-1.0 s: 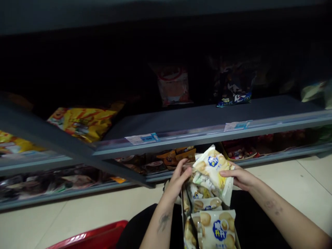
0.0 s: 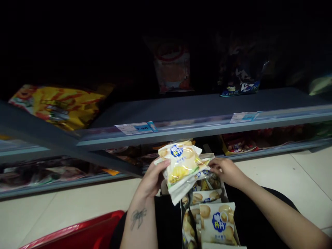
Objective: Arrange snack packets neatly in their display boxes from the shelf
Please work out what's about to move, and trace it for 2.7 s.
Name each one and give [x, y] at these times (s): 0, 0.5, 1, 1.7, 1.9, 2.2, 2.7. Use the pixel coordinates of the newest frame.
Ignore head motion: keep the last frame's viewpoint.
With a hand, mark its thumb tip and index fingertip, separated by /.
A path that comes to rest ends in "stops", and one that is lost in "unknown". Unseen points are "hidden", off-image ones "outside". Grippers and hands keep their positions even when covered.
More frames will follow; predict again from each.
bunch of white and yellow snack packets: [182, 168] [162, 158] [164, 158] [133, 160] [128, 160] [136, 160] [168, 159]
white and yellow snack packet: hidden [198, 176] [196, 176] [223, 151] [222, 145] hidden hidden
left hand: [171, 159]/[174, 154] [151, 152]/[154, 150] [152, 152]/[153, 150] [118, 156]/[124, 151] [115, 156]/[119, 150] [125, 155]/[128, 151] [160, 153]/[160, 149]
right hand: [208, 168]/[207, 167] [190, 178]/[201, 165] [191, 185]/[193, 170] [224, 145]/[225, 148] [218, 130]/[218, 134] unknown

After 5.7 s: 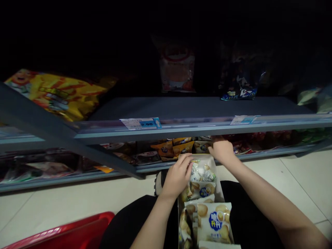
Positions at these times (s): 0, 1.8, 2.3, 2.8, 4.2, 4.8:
white and yellow snack packet: hidden [226, 146] [218, 143] [207, 139] stops
white and yellow snack packet: hidden hidden hidden hidden [200, 173] [204, 158]
left hand: [192, 163]/[195, 159] [183, 160]/[186, 159] [182, 159]/[185, 159] [179, 158]/[181, 154] [182, 191]/[187, 193] [188, 184]/[189, 188]

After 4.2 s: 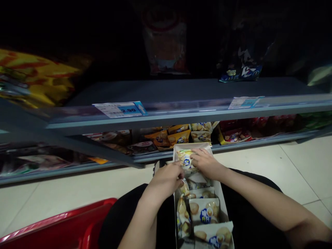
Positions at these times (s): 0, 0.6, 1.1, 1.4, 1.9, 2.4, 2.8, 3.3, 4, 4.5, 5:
white and yellow snack packet: [198, 162] [201, 147] [194, 161] [196, 156] [193, 149] [195, 160] [210, 145] [200, 155] [198, 172] [202, 173] [198, 181]
white and yellow snack packet: hidden hidden hidden hidden hidden hidden hidden [186, 177] [193, 162] [185, 160] [186, 156]
left hand: [179, 180]/[184, 181] [185, 173]/[186, 177] [189, 151]/[190, 153] [185, 147]/[184, 144] [178, 149]/[181, 156] [185, 156]/[185, 163] [185, 184]/[189, 186] [192, 176]/[192, 178] [183, 151]/[183, 152] [175, 149]/[176, 154] [172, 144]/[173, 148]
right hand: [197, 165]/[194, 166] [208, 146]/[206, 143] [210, 154]/[203, 152] [207, 150]/[204, 148] [204, 154]/[206, 161] [205, 169]/[198, 145] [213, 142]/[212, 141] [205, 151]/[205, 137] [198, 168]/[193, 167] [199, 164]/[198, 163] [196, 176]/[193, 169]

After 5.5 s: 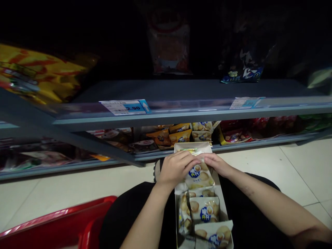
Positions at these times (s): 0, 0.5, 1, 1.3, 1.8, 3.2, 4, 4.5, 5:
white and yellow snack packet: [198, 174] [199, 173] [199, 183] [201, 184] [201, 185] hidden hidden hidden hidden
white and yellow snack packet: [194, 154] [196, 154] [187, 156] [186, 157] [187, 157] [212, 141] [190, 158] [186, 157] [184, 157]
white and yellow snack packet: hidden hidden hidden hidden hidden [189, 160] [176, 149] [151, 147] [148, 148]
left hand: [197, 160]/[195, 162] [199, 162]/[197, 153] [192, 185]/[194, 190] [191, 190]/[195, 196] [192, 191]/[196, 197] [184, 154]/[188, 156] [170, 141]/[171, 140] [151, 147]/[160, 142] [148, 147]/[156, 144]
right hand: [203, 160]/[194, 163] [197, 168]/[197, 142] [200, 157]/[193, 150] [190, 157]/[188, 149] [192, 157]/[194, 152] [219, 141]/[222, 144] [199, 159]/[195, 151] [181, 158]/[183, 155] [183, 166]/[183, 155]

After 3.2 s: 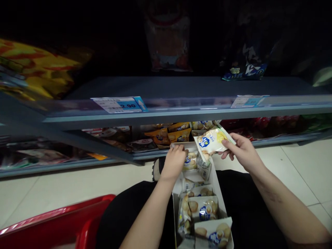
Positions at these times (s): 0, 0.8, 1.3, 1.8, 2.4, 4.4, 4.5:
white and yellow snack packet: [213, 141] [190, 158] [185, 156] [184, 157] hidden hidden hidden
white and yellow snack packet: [189, 160] [174, 149] [148, 147] [144, 148] [192, 150] [188, 160] [188, 159]
left hand: [183, 154]/[187, 155] [168, 140]/[170, 140] [149, 146]/[159, 141] [146, 146]/[155, 143] [179, 143]/[179, 143] [188, 158]/[186, 160] [186, 159]/[185, 160]
right hand: [220, 141]/[223, 144] [199, 159]/[194, 151] [180, 158]/[183, 155] [182, 166]/[183, 155] [208, 157]/[201, 152] [196, 166]/[197, 156] [190, 176]/[190, 159]

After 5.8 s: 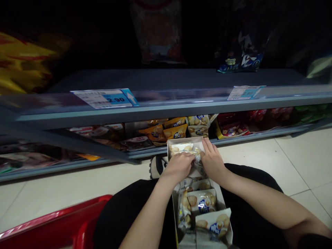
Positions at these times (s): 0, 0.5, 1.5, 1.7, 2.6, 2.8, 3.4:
white and yellow snack packet: [199, 163] [210, 163] [186, 147] [189, 147] [197, 136] [199, 143] [190, 162]
left hand: [188, 163]/[194, 164] [206, 181]/[208, 150] [173, 139]/[179, 142] [175, 139]/[179, 148] [186, 145]/[187, 151] [180, 146]/[180, 141] [183, 165]/[187, 164]
right hand: [202, 156]/[202, 151] [212, 145]/[212, 142] [204, 155]/[201, 149] [206, 149]/[205, 139] [213, 138]/[210, 141] [213, 143]/[209, 145] [198, 159]/[195, 156]

